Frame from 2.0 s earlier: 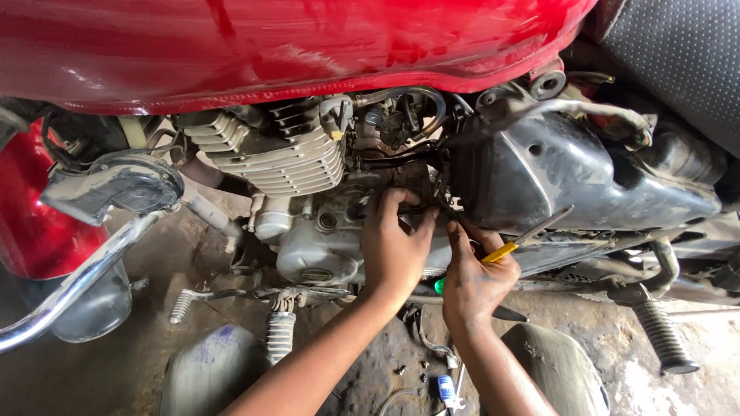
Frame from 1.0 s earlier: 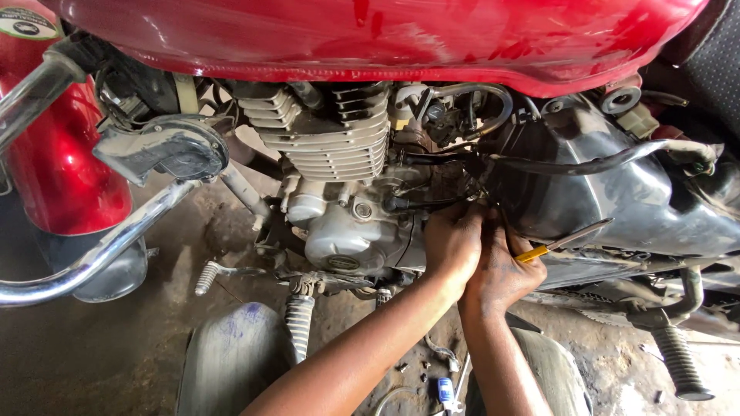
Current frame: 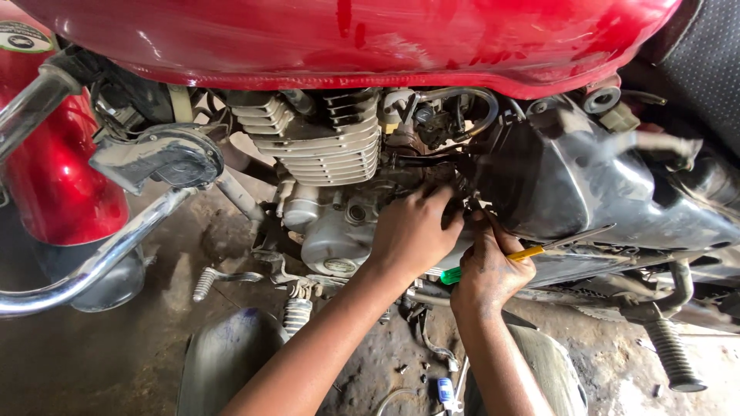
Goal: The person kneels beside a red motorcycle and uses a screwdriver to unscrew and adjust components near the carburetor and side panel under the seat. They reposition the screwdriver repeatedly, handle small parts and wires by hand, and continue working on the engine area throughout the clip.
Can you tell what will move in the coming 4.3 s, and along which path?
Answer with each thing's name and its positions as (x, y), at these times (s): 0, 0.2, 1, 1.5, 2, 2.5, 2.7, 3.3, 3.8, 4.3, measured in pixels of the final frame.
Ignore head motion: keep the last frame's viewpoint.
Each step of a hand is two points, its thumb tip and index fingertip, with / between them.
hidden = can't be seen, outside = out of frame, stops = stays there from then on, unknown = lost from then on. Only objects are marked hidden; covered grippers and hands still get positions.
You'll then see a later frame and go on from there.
screwdriver with green handle and yellow shaft: (525, 253) (523, 253) (515, 258) (520, 257) (516, 338) (503, 296) (515, 289) stops
black sleeved wiring harness: (592, 158) (575, 154) (546, 197) (539, 201) (553, 188) (542, 198) (542, 199) (542, 197) (541, 191) (563, 193)
left hand: (458, 214)/(447, 204) (457, 220)/(444, 183) (465, 211)/(461, 194) (464, 209)/(454, 194) (461, 213)/(468, 177) (459, 205)/(468, 179) (462, 204)/(472, 184) (469, 202)/(476, 183) (471, 204)/(474, 179) (479, 205)/(485, 179)
right hand: (481, 218)/(485, 209) (480, 219)/(484, 208) (478, 222)/(474, 215) (477, 221)/(477, 233) (474, 366)/(494, 339) (503, 348)/(519, 313) (512, 338)/(530, 306) (511, 331)/(528, 303) (508, 328)/(528, 301) (518, 319)/(508, 306)

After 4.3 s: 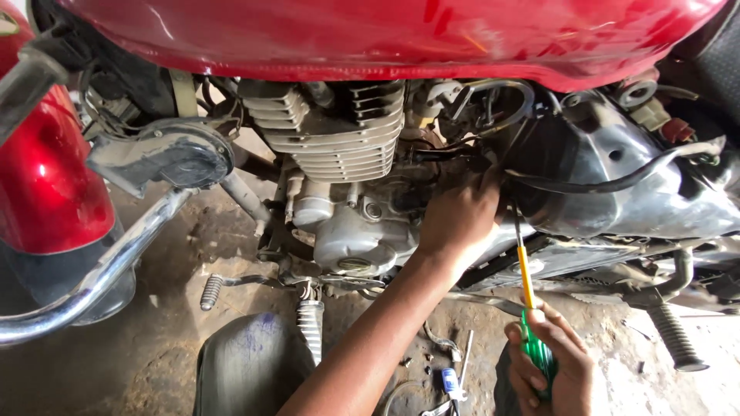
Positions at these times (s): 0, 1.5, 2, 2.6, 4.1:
screwdriver with green handle and yellow shaft: (526, 281) (544, 285) (564, 293) (563, 297) (592, 315)
black sleeved wiring harness: (599, 188) (652, 190) stops
left hand: (489, 198)/(495, 171) (552, 282)/(549, 288) (528, 241)/(536, 240) (525, 223)/(516, 204) (592, 297)/(599, 297)
right hand: (533, 314)/(519, 300) (561, 375)/(555, 356) (585, 351)/(567, 341) (580, 347)/(545, 346) (617, 372)/(576, 356)

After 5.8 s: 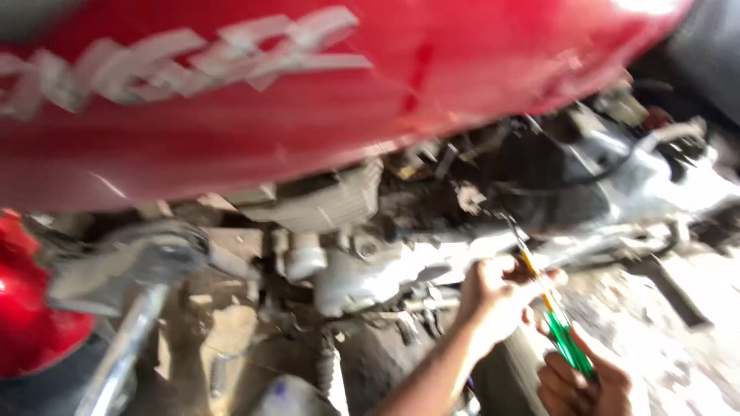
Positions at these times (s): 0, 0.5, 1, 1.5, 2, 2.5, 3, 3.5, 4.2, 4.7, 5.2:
screwdriver with green handle and yellow shaft: (545, 295) (526, 301) (520, 305) (579, 304) (538, 281) (527, 293) (491, 285) (561, 287) outside (613, 185) (587, 215)
black sleeved wiring harness: (595, 176) (595, 176) (595, 176) (595, 176) (595, 176) (595, 176) (595, 176) (589, 163) (716, 149) (704, 141) (654, 145)
left hand: (560, 279)/(549, 281) (495, 237)/(474, 209) (494, 233)/(486, 210) (490, 237)/(494, 224) (489, 235)/(493, 222) (487, 237)/(490, 225) (492, 235)/(496, 223) (498, 211)/(485, 189) (569, 176)/(599, 137) (557, 147)/(578, 131) (567, 139)/(557, 155)
right hand: (576, 337)/(542, 337) (539, 328)/(512, 317) (532, 325)/(518, 320) (601, 322)/(563, 302) (544, 320)/(547, 287) (533, 330)/(528, 300) (490, 322)/(497, 298) (580, 310)/(549, 288) outside (622, 194)/(649, 125) (597, 211)/(624, 150)

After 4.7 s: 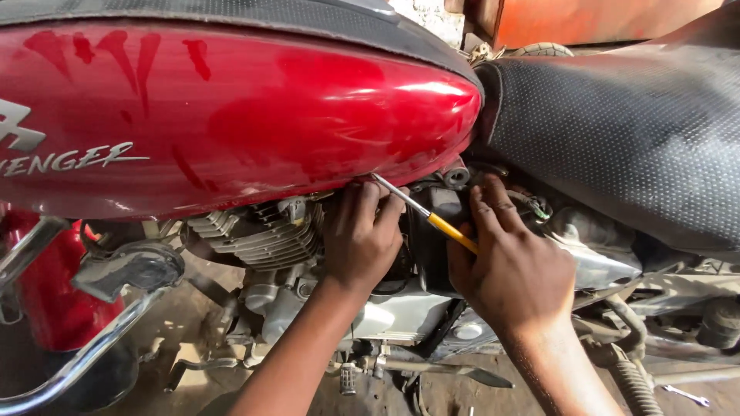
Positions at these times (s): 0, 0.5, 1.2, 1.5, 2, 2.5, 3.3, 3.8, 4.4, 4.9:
screwdriver with green handle and yellow shaft: (452, 232) (439, 259) (445, 244) (446, 241) (452, 254) (380, 362) outside (436, 364) (435, 368) (411, 310)
black sleeved wiring harness: (515, 196) (487, 199) (511, 196) (517, 197) (495, 192) stops
left hand: (390, 199)/(399, 187) (405, 193)/(390, 205) (396, 228)/(435, 187) (399, 232)/(432, 178) (400, 250)/(418, 184) (365, 309)/(379, 331) (412, 405)/(418, 385) (432, 372)/(430, 355) (400, 353)/(398, 347) (409, 288)/(401, 277)
right hand: (459, 240)/(480, 182) (450, 255)/(467, 203) (465, 259)/(480, 186) (463, 253)/(486, 183) (454, 261)/(473, 212) (371, 378)/(375, 408) outside/(446, 389) (479, 398)/(464, 384) (467, 395)/(464, 370) (434, 351)/(421, 338)

